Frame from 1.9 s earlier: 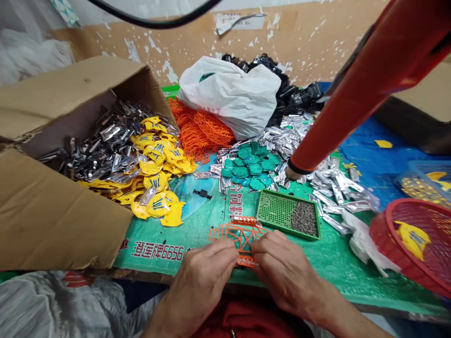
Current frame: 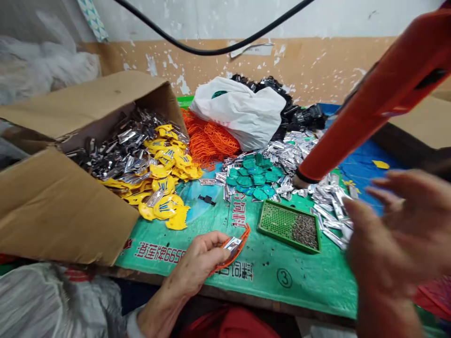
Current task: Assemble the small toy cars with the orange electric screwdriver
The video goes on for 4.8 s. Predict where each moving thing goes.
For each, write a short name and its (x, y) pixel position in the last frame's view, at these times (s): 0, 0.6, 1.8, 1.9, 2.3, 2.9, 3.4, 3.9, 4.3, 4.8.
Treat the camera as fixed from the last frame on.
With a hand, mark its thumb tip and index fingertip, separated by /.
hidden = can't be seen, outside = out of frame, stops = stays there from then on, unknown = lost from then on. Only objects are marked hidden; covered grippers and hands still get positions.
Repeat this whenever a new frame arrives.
orange electric screwdriver: (373, 103) (370, 153) (353, 189) (353, 188) (375, 196) (332, 215) (333, 214) (334, 215) (335, 218) (351, 223)
orange toy car frame with silver sides and teal roof: (231, 251) (231, 243) (242, 246) (244, 247) stops
left hand: (231, 254)/(235, 253) (232, 243)/(234, 245) (244, 246)/(245, 251) (245, 247)/(247, 252) (248, 248)/(249, 252) (251, 249)/(248, 252) stops
right hand: (329, 200)/(406, 171) (296, 181)/(306, 164) (291, 203)/(303, 190) (292, 203)/(303, 190) (326, 197)/(347, 161) (282, 222)/(303, 170) (278, 223)/(298, 175) (278, 225)/(298, 173) (282, 229)/(298, 186) (294, 236)/(313, 181)

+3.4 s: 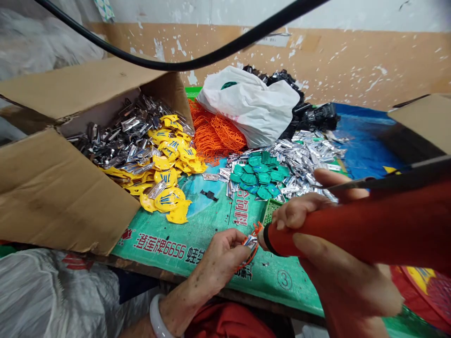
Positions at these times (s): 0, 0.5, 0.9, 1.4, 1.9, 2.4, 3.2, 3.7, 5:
orange electric screwdriver: (370, 223) (370, 225) hidden hidden (412, 213) (414, 202) (412, 204) (413, 209) (385, 207)
orange toy car frame with silver sides and teal roof: (249, 246) (249, 246) (252, 246) (249, 244) (242, 245) (242, 243) (243, 239) (243, 239) (250, 249)
left hand: (253, 250)/(252, 251) (254, 250)/(252, 251) (255, 251)/(255, 252) (252, 251)/(253, 250) (247, 241)/(243, 246) (243, 242)/(241, 244) (244, 240)/(242, 239) (244, 240)/(244, 241) (253, 253)/(263, 248)
right hand: (294, 226)/(320, 175) (293, 229)/(319, 174) (299, 234)/(320, 188) (314, 243)/(340, 183) unknown

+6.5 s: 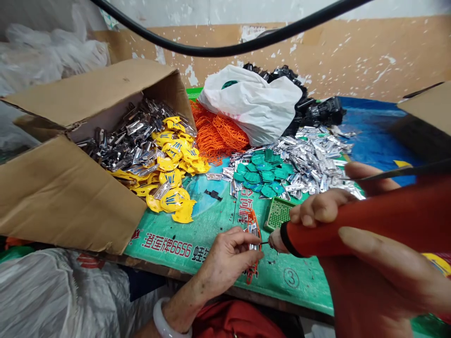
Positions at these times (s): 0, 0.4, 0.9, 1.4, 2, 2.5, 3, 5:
orange electric screwdriver: (381, 218) (372, 222) (366, 225) (372, 229) (408, 241) hidden (410, 112) (410, 112)
orange toy car frame with silver sides and teal roof: (252, 245) (255, 245) (255, 244) (255, 245) (256, 246) (256, 246) (245, 251) (214, 252)
left hand: (262, 254)/(266, 249) (265, 258)/(266, 236) (266, 257)/(267, 237) (257, 239)/(262, 235) (259, 238)/(260, 238) (256, 238)/(259, 238) (232, 234)/(234, 229) (205, 223)/(215, 221)
right hand: (348, 227)/(358, 170) (332, 235)/(339, 176) (324, 235)/(333, 175) (312, 245)/(332, 184) (317, 251)/(306, 197) (319, 254)/(316, 191) (311, 208)/outside (221, 220)/(219, 214)

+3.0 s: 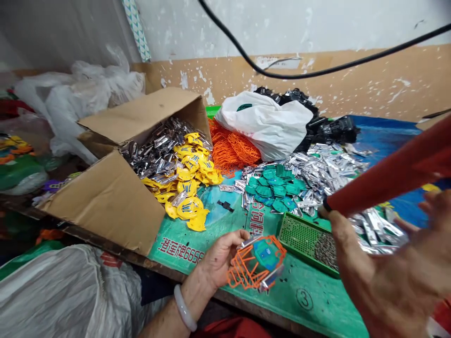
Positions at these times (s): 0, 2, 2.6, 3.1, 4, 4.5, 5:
orange toy car frame with silver sides and teal roof: (256, 263) (226, 260) (246, 244) (238, 242) (240, 245) (239, 287) (241, 288)
yellow toy car hood with blue markings: hidden (229, 234) (272, 239) (272, 255) (265, 246) (251, 246) (252, 249)
left hand: (244, 245)/(245, 240) (220, 231)/(228, 231) (247, 255)/(258, 228) (254, 269)/(267, 242) (254, 269)/(267, 252) (248, 248)/(249, 258) (256, 256)/(253, 260)
right hand: (322, 225)/(450, 185) (235, 230)/(231, 224) (268, 258)/(263, 215) (275, 288)/(268, 232) (258, 267)/(265, 228) (253, 254)/(247, 241) (250, 256)/(246, 249)

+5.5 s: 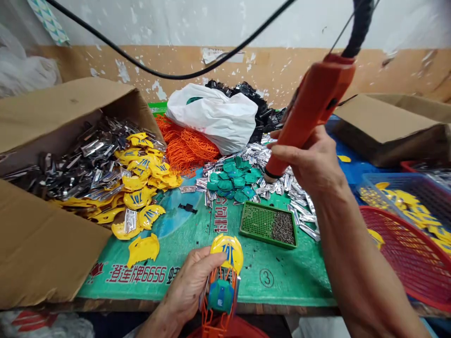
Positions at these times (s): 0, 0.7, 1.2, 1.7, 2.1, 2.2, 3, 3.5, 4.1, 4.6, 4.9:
orange electric screwdriver: (310, 111) (310, 175) (304, 178) (304, 181) (282, 188) (273, 192) (250, 194) (255, 195) (278, 201) (289, 200) (331, 177)
orange toy car frame with silver sides and teal roof: (221, 296) (226, 288) (226, 289) (227, 290) (227, 291) (227, 292) (227, 292) (226, 292) (226, 290) stops
left hand: (230, 252)/(233, 260) (234, 248)/(237, 256) (234, 248)/(237, 255) (234, 249)/(238, 255) (235, 248)/(237, 256) (236, 249)/(236, 255) (235, 249)/(241, 250) (235, 248)/(242, 252) stops
right hand: (276, 145)/(288, 122) (265, 199)/(278, 176) (262, 200)/(276, 177) (261, 202)/(269, 187) (276, 206)/(295, 164) (271, 212)/(288, 165) (252, 223)/(264, 176) (252, 219)/(266, 176) (247, 224)/(259, 192) (261, 222)/(279, 179) (279, 206)/(288, 188)

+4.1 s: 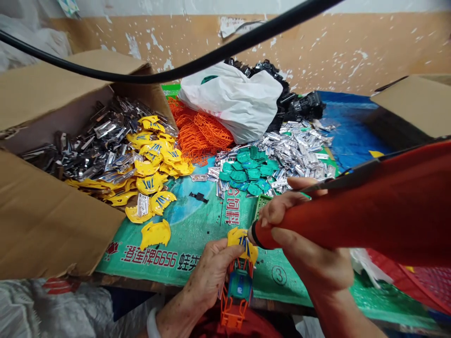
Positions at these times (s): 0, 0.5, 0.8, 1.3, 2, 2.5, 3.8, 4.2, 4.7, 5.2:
orange electric screwdriver: (359, 208) (385, 212) (410, 184) (389, 193) (394, 199) (396, 203) (371, 226) (368, 227) (370, 225) (394, 198)
right hand: (272, 224)/(289, 188) (294, 224)/(320, 174) (308, 206)/(320, 185) (303, 208)/(314, 205) (303, 208)/(314, 213) (302, 207)/(315, 210) (311, 236)/(334, 182) (301, 241)/(322, 190) (283, 238)/(302, 197) unknown

